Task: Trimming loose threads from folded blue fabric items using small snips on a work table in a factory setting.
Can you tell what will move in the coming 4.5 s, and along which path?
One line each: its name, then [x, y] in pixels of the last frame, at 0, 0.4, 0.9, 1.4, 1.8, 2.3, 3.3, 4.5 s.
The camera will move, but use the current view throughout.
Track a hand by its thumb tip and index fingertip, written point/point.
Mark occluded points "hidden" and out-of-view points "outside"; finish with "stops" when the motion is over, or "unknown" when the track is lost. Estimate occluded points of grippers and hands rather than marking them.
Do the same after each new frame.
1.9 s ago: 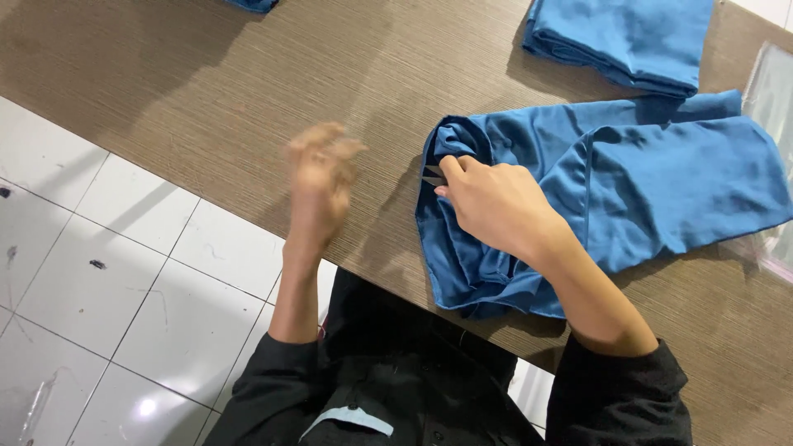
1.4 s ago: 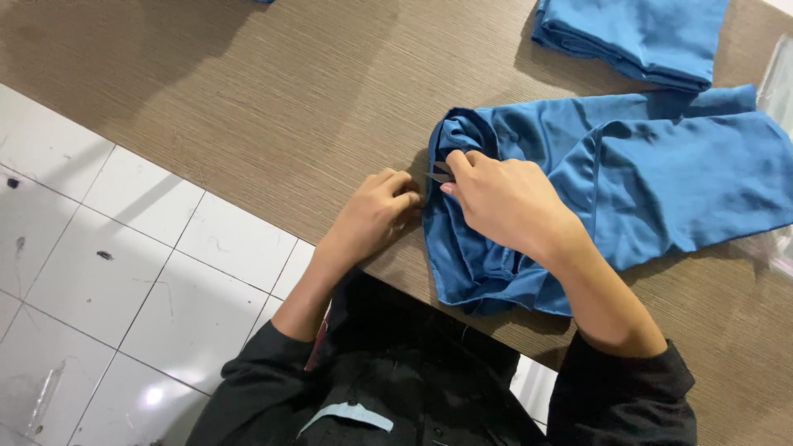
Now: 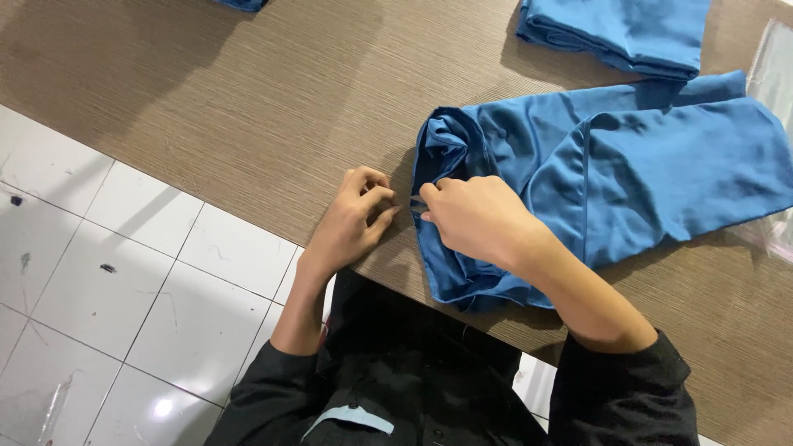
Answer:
blue fabric item: [595, 188] [595, 188] [595, 188] [593, 188] [593, 183] [594, 185] [596, 189] [580, 203]
blue-handled thread snips: [420, 206] [410, 205] [438, 193] [429, 222] [426, 220] [426, 222] [467, 185] [653, 199]
left hand: [395, 214]/[392, 206] [396, 211]/[393, 208] [398, 201]/[389, 203] [414, 204]/[406, 209] [413, 204]/[408, 214] [412, 202]/[407, 212] [417, 215]/[405, 210] [425, 211]/[458, 177]
right hand: [433, 210]/[436, 202] [424, 210]/[427, 210] [453, 202]/[456, 193] [433, 232]/[445, 220] [432, 225]/[437, 220] [432, 226]/[438, 222] [462, 192]/[469, 186] [615, 211]/[649, 182]

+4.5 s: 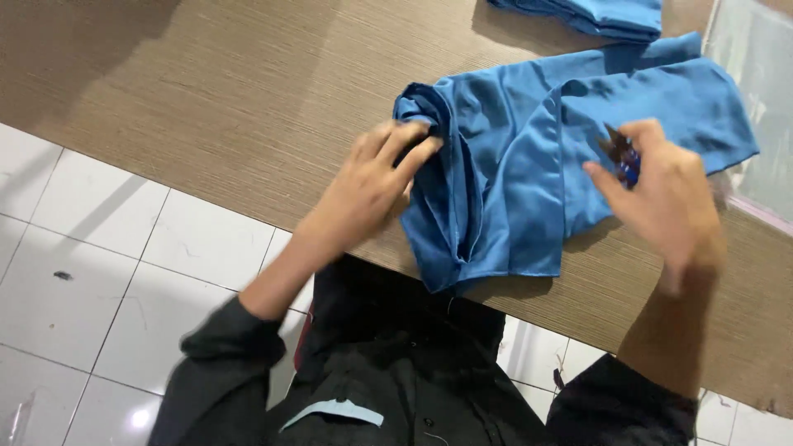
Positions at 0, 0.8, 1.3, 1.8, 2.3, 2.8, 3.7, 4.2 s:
blue fabric item: [558, 159] [547, 159] [553, 137] [529, 135] [521, 92] [535, 81] [506, 106] [462, 109]
blue-handled thread snips: [623, 156] [492, 165] [416, 170] [511, 146] [683, 179] [711, 210] hidden hidden
left hand: [404, 180]/[437, 143] [433, 108]/[438, 84] [470, 88]/[466, 38] [379, 52]/[401, 60] [403, 103]/[403, 89] [410, 127]/[420, 112] [382, 6]/outside [378, 97]/[385, 51]
right hand: [588, 170]/[619, 140] [445, 286]/[447, 261] [450, 193]/[465, 169] [528, 201]/[518, 193] [655, 202]/[676, 195] [676, 219]/[702, 219] [657, 160]/[699, 148] [641, 166]/[647, 164]

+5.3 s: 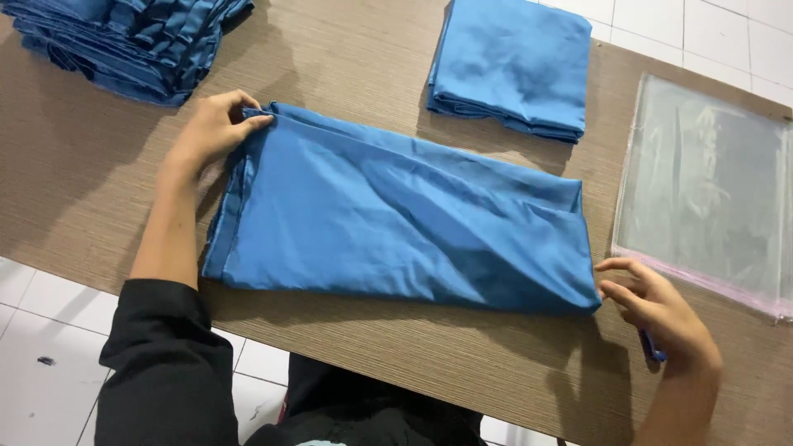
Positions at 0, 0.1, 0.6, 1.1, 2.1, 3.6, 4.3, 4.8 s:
left hand: [270, 123]/[260, 114] [273, 122]/[261, 111] [284, 106]/[271, 100] [302, 106]/[287, 91] [301, 200]/[286, 150] [245, 279]/[222, 258] [230, 298]/[220, 307] [304, 288]/[255, 243]
right hand: [601, 282]/[593, 273] [580, 287]/[577, 280] [590, 323]/[597, 331] [589, 338]/[610, 313] [580, 305]/[586, 267] [578, 214]/[595, 185] [574, 195]/[596, 168] [537, 198]/[560, 171]

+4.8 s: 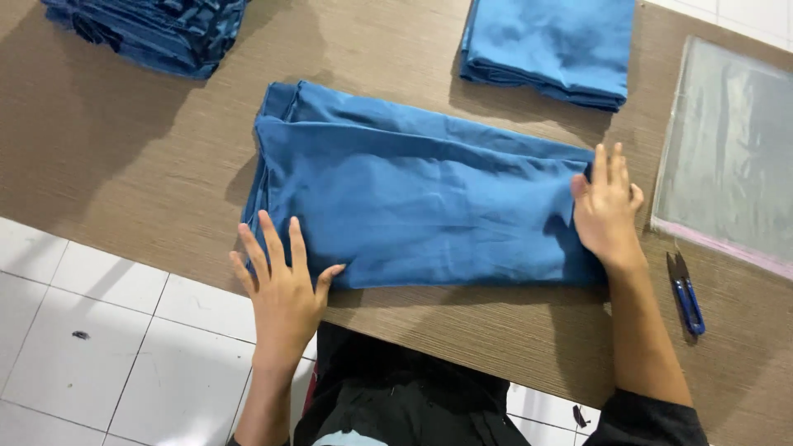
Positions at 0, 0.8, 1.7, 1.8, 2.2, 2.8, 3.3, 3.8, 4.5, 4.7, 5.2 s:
blue fabric item: [428, 198] [440, 202] [433, 209] [433, 211] [437, 209] [429, 212] [431, 205] [435, 200] [391, 205] [377, 208] [366, 209]
left hand: [342, 265]/[292, 220] [331, 177]/[317, 143] [324, 112]/[317, 101] [330, 110]/[319, 101] [342, 105]/[324, 86] [348, 143]/[355, 99] [488, 308]/[498, 308] [611, 290]/[602, 298] [376, 263]/[394, 260] [290, 250]/[299, 266] [270, 263]/[288, 266]
right hand: [577, 173]/[600, 145] [602, 214]/[618, 210] [626, 318]/[637, 304] [620, 329]/[629, 318] [636, 320]/[657, 321] [550, 293]/[594, 261] [615, 213]/[635, 184] [605, 174]/[613, 176] [475, 67]/[461, 47] [349, 107]/[346, 108] [321, 107]/[316, 101]

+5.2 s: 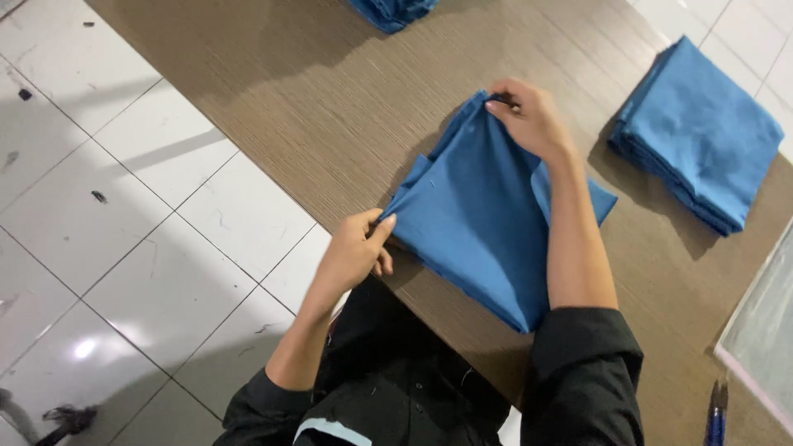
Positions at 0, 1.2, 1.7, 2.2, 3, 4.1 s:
blue fabric item: [493, 213] [497, 216] [510, 209] [516, 212] [493, 208] [562, 246]
left hand: [395, 220]/[402, 230] [438, 174]/[435, 154] [425, 171]/[438, 147] [519, 187]/[514, 131] [468, 139]/[452, 121] [546, 398]/[593, 380]
right hand: [490, 104]/[488, 97] [481, 107]/[492, 96] [510, 238]/[539, 199] [495, 277]/[522, 226] [584, 239]/[610, 212] [642, 256]/[641, 245]

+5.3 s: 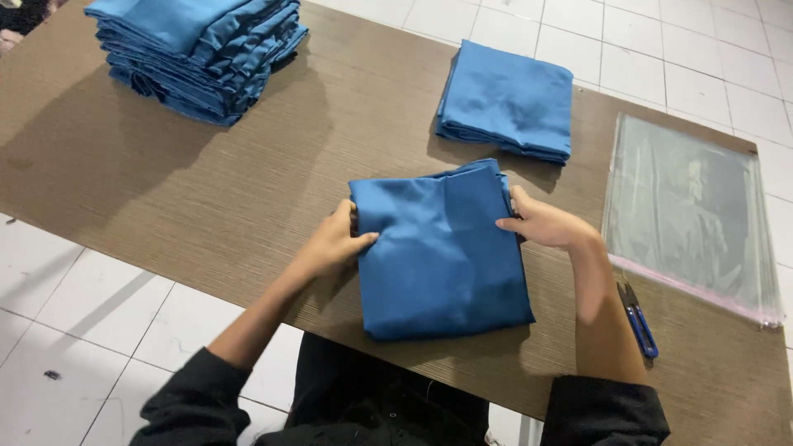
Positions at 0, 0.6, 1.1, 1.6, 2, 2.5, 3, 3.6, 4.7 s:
blue fabric item: [441, 254] [537, 90] [513, 102] stops
blue-handled thread snips: [637, 320] hidden hidden hidden hidden hidden hidden [626, 333] [476, 362]
blue fabric item: [186, 15] [186, 15] [186, 15] [186, 15] [186, 15] [186, 15] [191, 2] [260, 103] [418, 286]
left hand: [377, 235]/[359, 213] [474, 33]/[465, 22] [476, 71]/[459, 49] [458, 92]/[445, 69] [427, 138]/[425, 106] [261, 63]/[223, 2] [226, 28]/[208, 1] [311, 142]/[315, 137] [352, 337]/[361, 317]
right hand: [498, 221]/[504, 212] [622, 67]/[629, 48] [573, 94]/[587, 76] [574, 95]/[591, 84] [574, 182]/[594, 178] [604, 278]/[632, 278] [611, 298]/[637, 301] [613, 322]/[628, 317] [476, 344]/[473, 329]

